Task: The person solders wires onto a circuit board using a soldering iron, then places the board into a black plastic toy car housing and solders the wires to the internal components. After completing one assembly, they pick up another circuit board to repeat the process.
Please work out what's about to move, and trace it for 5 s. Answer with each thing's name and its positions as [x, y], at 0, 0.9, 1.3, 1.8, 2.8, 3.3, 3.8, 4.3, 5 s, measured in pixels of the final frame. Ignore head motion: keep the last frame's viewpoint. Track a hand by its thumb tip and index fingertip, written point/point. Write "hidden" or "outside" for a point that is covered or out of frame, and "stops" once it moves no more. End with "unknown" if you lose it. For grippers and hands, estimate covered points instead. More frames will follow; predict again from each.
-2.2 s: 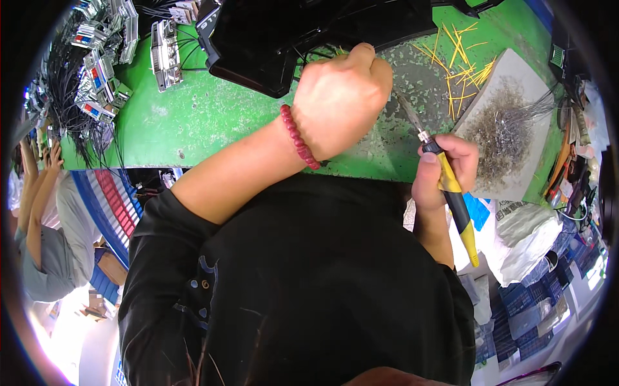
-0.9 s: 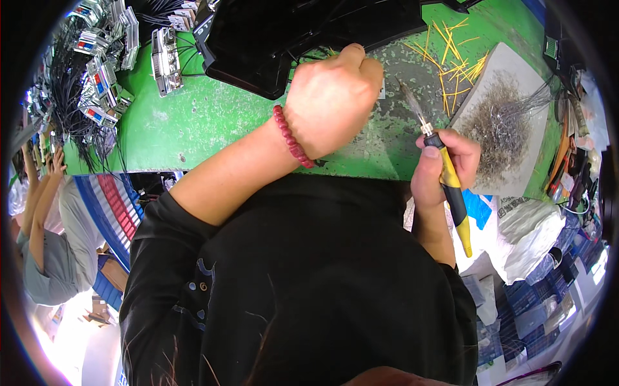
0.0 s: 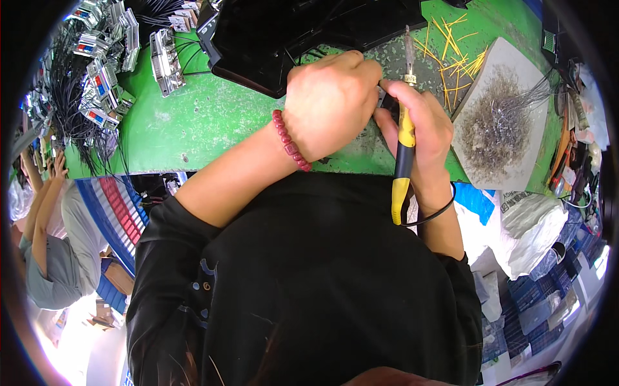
yellow and black soldering iron: [406, 130] [442, 174] [440, 172] [447, 176] [428, 138] [435, 115] [419, 135] [423, 130] [457, 152]
small circuit board: [381, 96] [378, 95] [378, 96] [377, 95] [380, 94] [390, 94] [399, 84] [390, 85] [398, 89]
long black wire: hidden hidden hidden hidden hidden hidden [200, 143] [204, 149] [224, 137]
left hand: [368, 83]/[364, 84] [369, 83]/[358, 86] [369, 83]/[358, 85] [368, 85]/[357, 85] [367, 84]/[362, 83] [368, 94]/[371, 90] [382, 65]/[393, 60] [365, 127]/[385, 114] [388, 121]/[389, 114]
right hand: [384, 112]/[388, 85] [414, 150]/[429, 137] [410, 147]/[424, 136] [427, 159]/[443, 142] [399, 108]/[413, 91] [410, 90]/[425, 72] [400, 102]/[406, 94] [399, 97]/[408, 89] [404, 133]/[445, 104]

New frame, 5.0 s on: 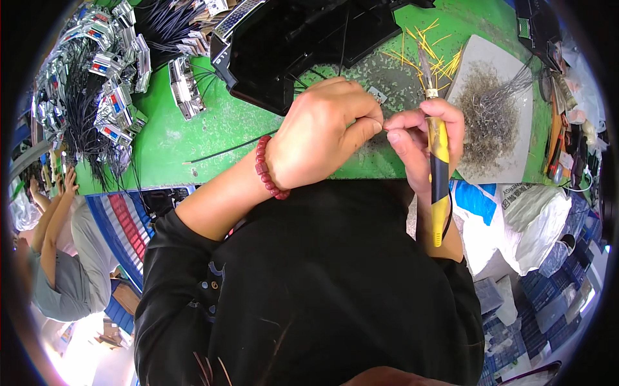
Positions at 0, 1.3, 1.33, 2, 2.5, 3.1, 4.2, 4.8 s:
yellow and black soldering iron: [438, 145] [438, 146] [438, 147] [458, 173] [445, 175] [447, 175] [448, 177] [446, 166]
left hand: [372, 125]/[372, 119] [375, 129]/[373, 125] [375, 129]/[373, 125] [367, 109]/[369, 104] stops
right hand: [388, 135]/[421, 103] [390, 134]/[430, 105] [390, 133]/[429, 106] [456, 162]/[442, 131] [418, 160]/[434, 150] [423, 161]/[438, 152] [428, 159]/[438, 152] [432, 147]/[445, 136]

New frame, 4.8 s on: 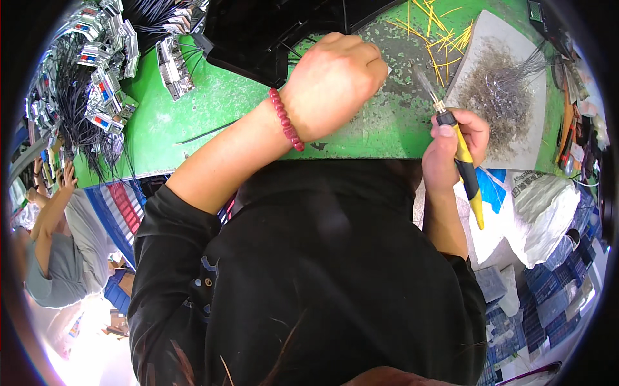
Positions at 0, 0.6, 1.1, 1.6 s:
yellow and black soldering iron: [458, 147] [456, 132] [465, 140] [569, 135]
long black wire: [209, 132] [208, 134] [201, 135] [407, 63]
left hand: [368, 79]/[370, 75] [371, 76]/[371, 71] [352, 107]/[377, 63] [300, 92]/[346, 53]
right hand: [443, 125]/[457, 114] [424, 103]/[436, 87] [400, 98]/[433, 90] [522, 80]/[572, 79]

